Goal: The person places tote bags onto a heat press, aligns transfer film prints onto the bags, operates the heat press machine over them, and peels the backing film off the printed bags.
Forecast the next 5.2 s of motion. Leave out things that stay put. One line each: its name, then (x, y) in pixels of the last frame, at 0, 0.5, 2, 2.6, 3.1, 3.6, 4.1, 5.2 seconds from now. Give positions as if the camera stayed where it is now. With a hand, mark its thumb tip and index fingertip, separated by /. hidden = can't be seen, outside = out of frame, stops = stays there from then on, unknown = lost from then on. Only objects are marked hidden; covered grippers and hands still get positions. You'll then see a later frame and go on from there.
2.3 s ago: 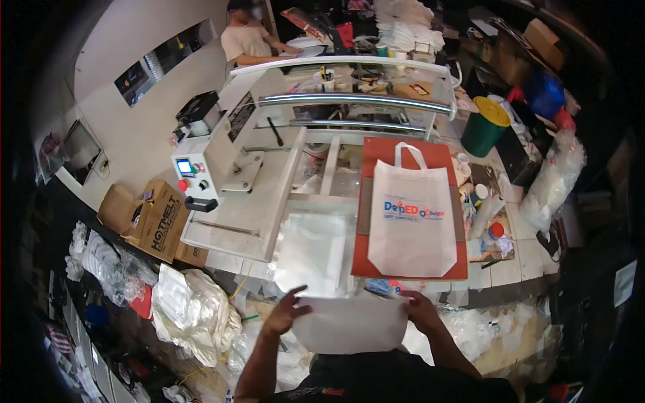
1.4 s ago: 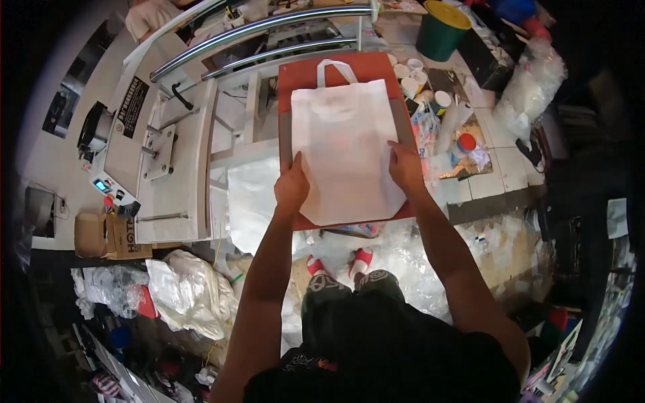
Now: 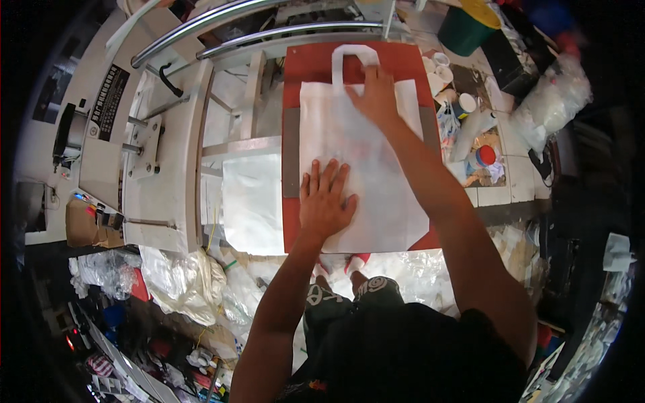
sliding heat press head: (141, 156) (141, 156) (141, 156) (141, 156) (141, 156) (141, 156) (132, 154) (231, 123)
logo transfer film: hidden hidden (347, 239) (359, 323) (369, 168) (371, 163) (341, 202) (341, 202)
left hand: (352, 196)/(345, 165) (347, 195)/(338, 166) (279, 322)/(274, 312) (314, 295)/(319, 281) (312, 157)/(307, 149) (326, 171)/(321, 152) (143, 227)/(125, 223) (229, 306)/(220, 297)
right hand: (347, 93)/(365, 72) (412, 211)/(420, 187) (366, 220)/(368, 213) (387, 285)/(383, 277) (417, 165)/(423, 146) (407, 174)/(409, 158) (472, 250)/(481, 245) (203, 247)/(209, 225)

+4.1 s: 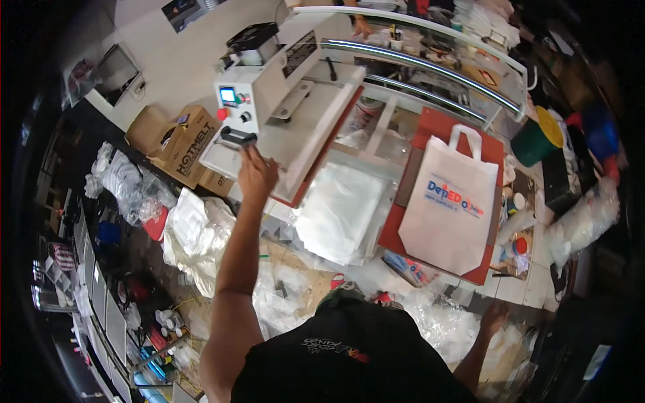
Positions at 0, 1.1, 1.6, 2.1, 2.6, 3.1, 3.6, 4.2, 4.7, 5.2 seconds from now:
white tote bag: (338, 212) (338, 212) (338, 212) (338, 212) (338, 212) (338, 212) (338, 212) (343, 218) (326, 219) (268, 181)
sliding heat press head: (274, 106) (392, 133) (462, 169) (463, 180) stops
logo transfer film: hidden (277, 136) (277, 136) (277, 136) (258, 147) (450, 228) hidden hidden hidden hidden
left hand: (273, 159)/(261, 144) (282, 273)/(280, 261) (242, 252)/(241, 246) (224, 240)/(225, 238) (212, 259)/(212, 259) (228, 231)/(227, 229) (230, 252)/(229, 252) (221, 295)/(219, 294) (270, 242)/(273, 245) (230, 164)/(231, 150)
right hand: (495, 303)/(502, 302) (349, 193)/(364, 181) (427, 209)/(436, 206) (301, 154)/(307, 148) (274, 176)/(272, 172) (435, 228)/(449, 240) (386, 226)/(391, 222) (357, 242)/(364, 245) (341, 234)/(340, 238) (332, 184)/(340, 180)

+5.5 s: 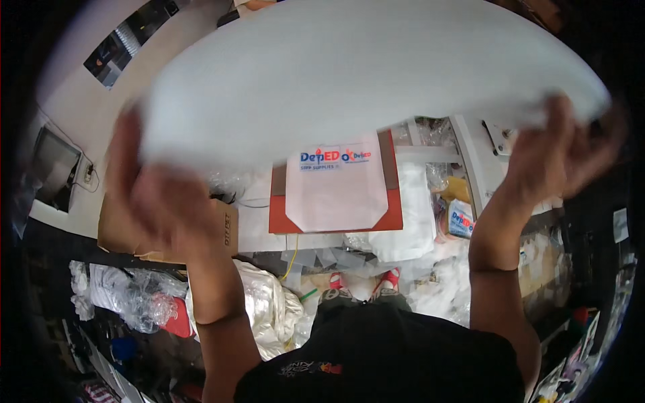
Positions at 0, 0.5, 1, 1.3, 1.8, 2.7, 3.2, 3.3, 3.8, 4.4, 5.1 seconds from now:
white tote bag: (368, 76) (336, 170) stops
logo transfer film: hidden hidden hidden hidden hidden (452, 220) (458, 220) (457, 217) (437, 254) (333, 164) (334, 160)
left hand: (246, 122)/(234, 83) (294, 199)/(294, 183) (322, 194)/(320, 176) (331, 196)/(327, 176) (329, 199)/(326, 178) (305, 190)/(296, 174) (309, 187)/(300, 169) (308, 188)/(300, 170) (357, 218)/(355, 188) (300, 166)/(296, 158) (302, 156)/(296, 149)
right hand: (539, 97)/(569, 89) (379, 181)/(377, 170) (362, 174)/(362, 164) (335, 129)/(346, 116) (346, 124)/(360, 113) (455, 233)/(462, 220) (458, 211)/(461, 205) (459, 210)/(462, 206) (449, 241)/(447, 240) (370, 174)/(372, 158) (366, 177)/(367, 166)

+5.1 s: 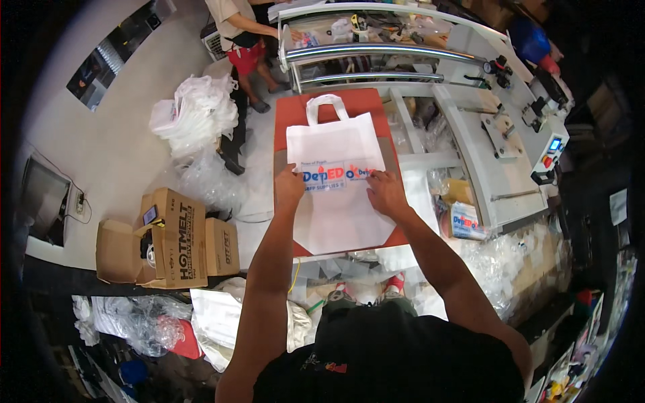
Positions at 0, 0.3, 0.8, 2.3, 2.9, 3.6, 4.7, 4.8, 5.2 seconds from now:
sliding heat press head: (510, 146) (510, 146) (512, 147) (509, 135) (438, 132) (328, 130) (290, 151) stops
logo transfer film: hidden hidden hidden hidden (512, 165) (512, 165) (501, 160) (496, 175) (440, 278)
left hand: (302, 173)/(296, 166) (285, 183)/(278, 179) (247, 289)/(246, 293) (322, 319)/(324, 323) (345, 327)/(344, 326) (353, 350)/(357, 349) (411, 314)/(411, 315) (415, 329)/(412, 329) (423, 329)/(420, 329)
right hand: (371, 191)/(371, 179) (426, 179)/(429, 166) (530, 180)/(537, 172) (524, 169)/(533, 178) (484, 189)/(485, 181) (394, 212)/(387, 195) (511, 153)/(511, 148) (501, 198)/(499, 195) (467, 259)/(466, 257)

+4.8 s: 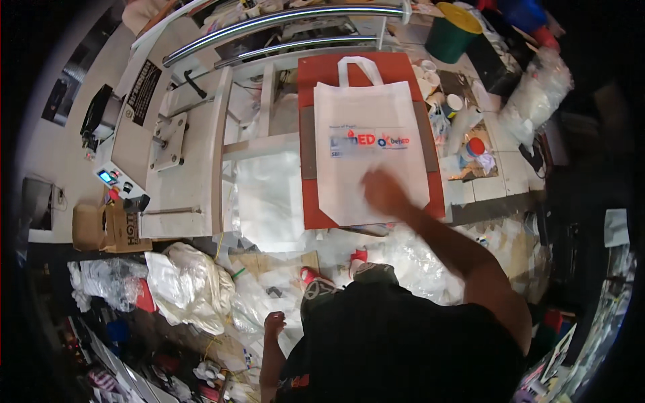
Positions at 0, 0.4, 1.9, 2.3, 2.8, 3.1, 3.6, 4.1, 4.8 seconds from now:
white tote bag: (269, 199) (269, 199) (269, 199) (280, 204) (287, 217) (303, 264) (329, 130) (368, 149) (365, 151)
logo transfer film: (353, 161) (288, 271) hidden hidden hidden hidden hidden hidden hidden
left hand: (282, 314)/(282, 312) (295, 315)/(295, 314) (280, 347)/(282, 348) (276, 344)/(278, 344) (270, 317)/(275, 316) (261, 270)/(278, 267) (205, 141)/(189, 112) (322, 162)/(320, 147) (352, 166)/(346, 143)
right hand: (369, 191)/(366, 188) (327, 258)/(331, 254) (292, 207)/(303, 200) (306, 205)/(320, 200) (319, 233)/(320, 227) (344, 264)/(348, 253) (494, 136)/(491, 121) (417, 154)/(413, 145) (411, 154)/(412, 140)

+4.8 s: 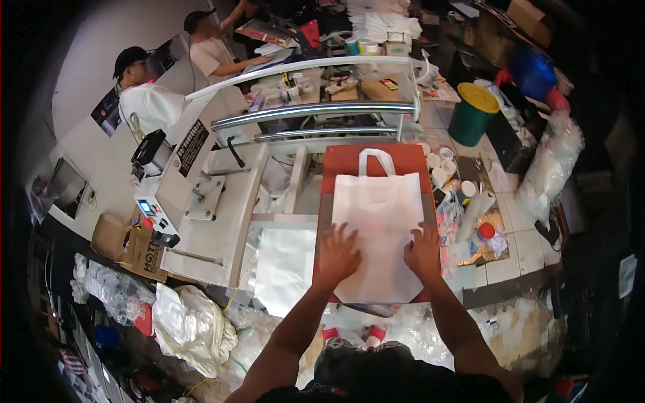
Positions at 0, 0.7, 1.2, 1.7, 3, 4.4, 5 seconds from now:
logo transfer film: hidden hidden hidden hidden hidden (398, 277) (375, 227)
left hand: (360, 251)/(357, 230) (371, 254)/(370, 231) (373, 255)/(371, 233) (335, 257)/(327, 247) (286, 393)/(280, 393) (364, 267)/(368, 251) (345, 218)/(338, 209)
right hand: (414, 243)/(417, 230) (373, 175)/(393, 155) (373, 174)/(395, 157) (426, 267)/(432, 261) (383, 289)/(388, 280) (412, 252)/(408, 248) (412, 237)/(415, 223)

